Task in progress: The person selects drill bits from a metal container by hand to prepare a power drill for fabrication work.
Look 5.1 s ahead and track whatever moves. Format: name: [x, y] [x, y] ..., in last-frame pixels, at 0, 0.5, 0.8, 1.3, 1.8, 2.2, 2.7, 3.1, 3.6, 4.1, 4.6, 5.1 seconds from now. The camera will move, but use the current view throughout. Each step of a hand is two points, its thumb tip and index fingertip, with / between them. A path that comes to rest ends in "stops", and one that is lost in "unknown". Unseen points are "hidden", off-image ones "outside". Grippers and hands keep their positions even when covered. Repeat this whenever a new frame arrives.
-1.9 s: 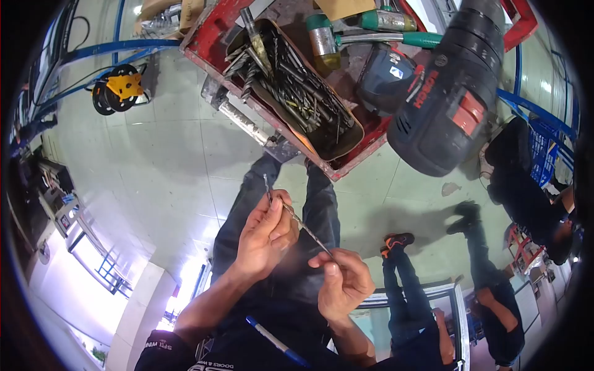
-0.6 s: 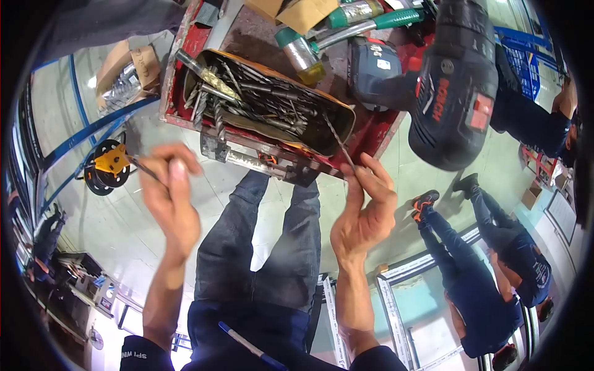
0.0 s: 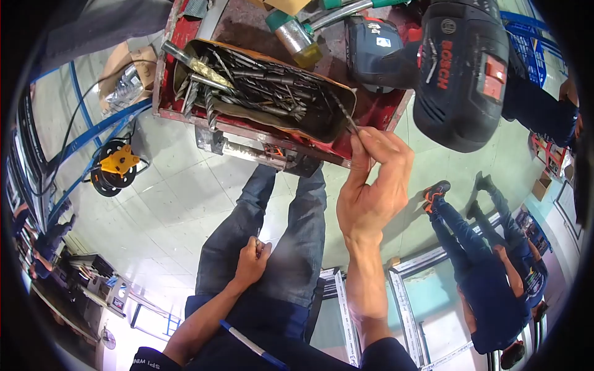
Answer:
steel twist drill bit: [257, 239] [258, 246] [262, 242] [266, 242] [216, 204] [230, 124] [109, 112] [183, 170] [246, 210] [247, 208] [249, 207] [228, 206]
steel twist drill bit: [345, 113] [350, 130] [332, 104] [318, 125] [318, 135] [347, 129] [326, 115] [306, 114] hidden hidden hidden hidden
left hand: [270, 246]/[259, 251] [271, 245]/[263, 249] [274, 245]/[267, 247] [278, 243]/[266, 251] [270, 173]/[241, 167] [269, 131]/[249, 98] [98, 118]/[132, 137] [253, 218]/[267, 233] [248, 218]/[256, 213] [249, 216]/[260, 211] [252, 216]/[262, 210] [240, 220]/[244, 200]
right hand: [354, 138]/[364, 133] [371, 156]/[387, 162] [360, 122]/[366, 120] [358, 132]/[356, 131] [354, 152]/[359, 155] [388, 164]/[395, 165] [345, 126]/[353, 121] [327, 124]/[328, 115] [301, 108]/[301, 105] [295, 104]/[297, 103] [289, 100]/[294, 98] [272, 175]/[267, 169]

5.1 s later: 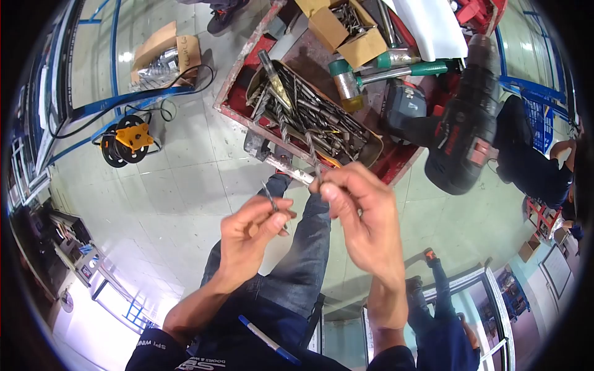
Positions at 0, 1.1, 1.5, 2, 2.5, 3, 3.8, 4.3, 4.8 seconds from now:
steel twist drill bit: [274, 204] [283, 211] [292, 219] [302, 209] [321, 197] [327, 192] [325, 185] [284, 203] [270, 205]
steel twist drill bit: [315, 160] [294, 216] [300, 222] [308, 210] [327, 196] [331, 192] [333, 191] [309, 213] [359, 159]
left hand: [282, 217]/[288, 202] [290, 234]/[298, 214] [291, 236]/[302, 217] [302, 225]/[312, 203] [325, 214]/[333, 193] [326, 209]/[335, 188] [324, 195]/[338, 178] [285, 209]/[293, 204] [274, 211]/[284, 206]
right hand: [327, 186]/[323, 181] [320, 254]/[308, 245] [321, 263]/[308, 247] [326, 259]/[319, 234] [342, 245]/[337, 223] [346, 235]/[342, 223] [347, 223]/[360, 212] [319, 230]/[324, 225] [364, 181]/[371, 175]

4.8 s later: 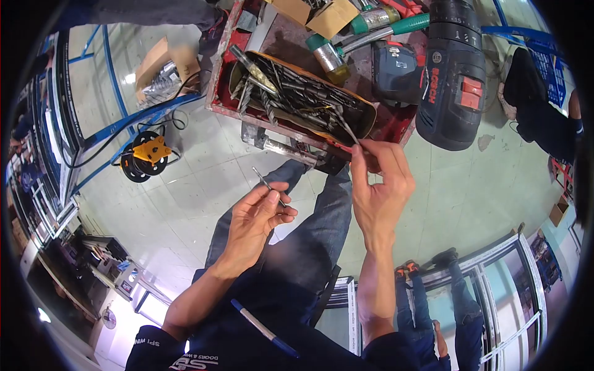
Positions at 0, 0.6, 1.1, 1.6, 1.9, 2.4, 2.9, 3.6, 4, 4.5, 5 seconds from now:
steel twist drill bit: [270, 188] [279, 194] [301, 174] [261, 171] [263, 189] [242, 193] [260, 190] [287, 181] [296, 195] [287, 191] [295, 189]
steel twist drill bit: [347, 128] [347, 132] [352, 172] [326, 104] hidden hidden hidden hidden hidden hidden hidden
thin steel drill bit: hidden hidden hidden hidden hidden hidden [336, 123] [350, 147] [361, 136] [335, 136] [344, 140]
left hand: [273, 193]/[285, 188] [287, 207]/[293, 196] [307, 183]/[314, 172] [259, 177]/[269, 166] [262, 195]/[273, 184] [241, 198]/[251, 188] [257, 196]/[270, 186] [287, 191]/[297, 174] [296, 211]/[306, 197] [286, 209]/[297, 196] [289, 206]/[301, 197]
right hand: [357, 150]/[363, 143] [370, 146]/[373, 143] [371, 179]/[369, 185] [338, 125]/[336, 122] [341, 111]/[339, 109] [340, 111]/[341, 107] [348, 151]/[349, 148] [361, 174]/[364, 170] [369, 155]/[374, 155] [353, 144]/[358, 141] [364, 146]/[369, 146]

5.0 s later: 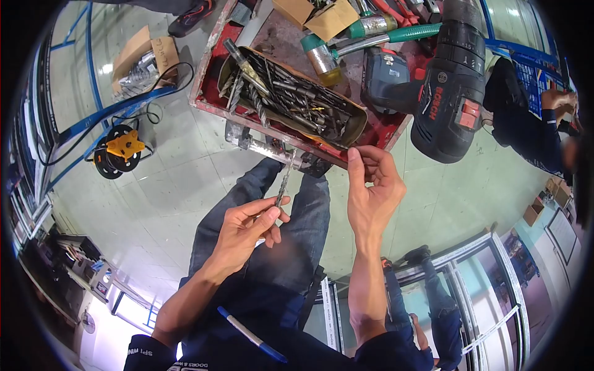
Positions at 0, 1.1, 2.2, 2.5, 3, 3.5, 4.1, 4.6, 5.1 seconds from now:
steel twist drill bit: [281, 193] [280, 193] [258, 189] [260, 190] [250, 190] [202, 117] [206, 121] [200, 120] [219, 165]
dark twist drill bit: hidden hidden hidden hidden [317, 111] [270, 171] [271, 191] [268, 185] [259, 197]
left hand: [275, 210]/[286, 200] [276, 213]/[285, 203] [256, 208]/[266, 198] [257, 211]/[268, 201] [255, 213]/[266, 202] [222, 156]/[233, 127] [222, 172]/[234, 142] [220, 168]/[234, 140] [225, 192]/[228, 178]
right hand: [354, 152]/[358, 152] [329, 113]/[332, 112] [318, 96]/[322, 99] [321, 96]/[321, 95] [329, 131]/[338, 120] [293, 207]/[299, 195] [298, 223]/[304, 212] [297, 217]/[306, 205] [299, 153]/[306, 136]

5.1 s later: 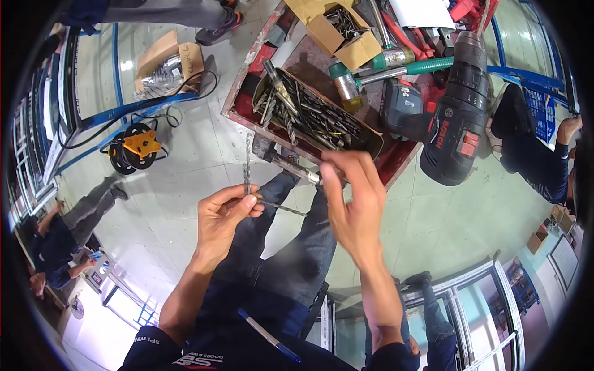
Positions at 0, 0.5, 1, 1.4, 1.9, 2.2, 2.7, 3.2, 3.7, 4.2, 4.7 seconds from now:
steel twist drill bit: [248, 173] [263, 204] [273, 205] [277, 204] [277, 204] [276, 204] [277, 206] [279, 207] [276, 206] [274, 201] [275, 199]
dark twist drill bit: [281, 207] [287, 232] [295, 234] [298, 231] [297, 230] [297, 231] [297, 232] [300, 233] [297, 231] [296, 226] [296, 225]
left hand: [251, 199]/[254, 187] [261, 228]/[265, 217] [269, 230]/[272, 220] [273, 227]/[276, 217] [272, 226]/[276, 216] [272, 228]/[276, 218] [272, 230]/[276, 220] [276, 230]/[279, 220] [273, 229]/[277, 219] [272, 224]/[275, 214] [272, 223]/[276, 214]
right hand: [325, 170]/[332, 155] [323, 130]/[326, 114] [329, 134]/[333, 128] [311, 120]/[310, 104] [319, 126]/[324, 105] [324, 141]/[318, 126] [322, 134]/[324, 124] [320, 131]/[328, 112] [305, 127]/[313, 111] [313, 146]/[320, 135] [313, 127]/[317, 107]

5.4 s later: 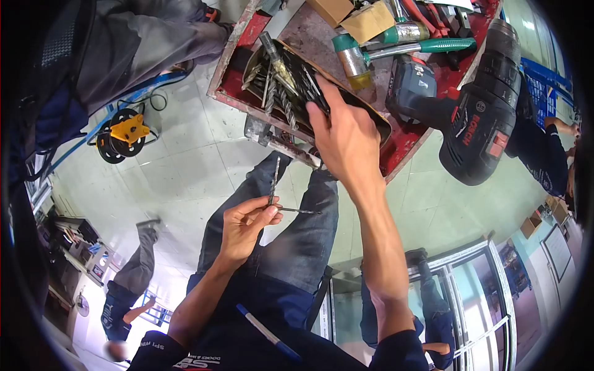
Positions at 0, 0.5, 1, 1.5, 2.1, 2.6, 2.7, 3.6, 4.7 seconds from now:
steel twist drill bit: [274, 182] [272, 186] [274, 187] [274, 189] [266, 181] [263, 182] [263, 182] [269, 183] [293, 194]
bunch of large drill bits: [280, 73] [280, 73] [280, 73] [279, 71] [291, 73] [300, 91] [309, 108] [345, 107] hidden
left hand: [272, 210]/[276, 198] [270, 213]/[273, 201] [272, 214]/[275, 203] [274, 214]/[277, 203] [265, 209]/[268, 197] [262, 209]/[266, 197] [262, 209]/[266, 197] [267, 210]/[271, 198] [285, 215]/[288, 209]
right hand: [317, 110]/[325, 86] [334, 125]/[339, 118] [309, 97]/[304, 68] [246, 105]/[302, 93] [281, 89]/[312, 91] [305, 114]/[321, 101] [317, 123]/[325, 102] [364, 152]/[365, 131] [309, 96]/[315, 98]

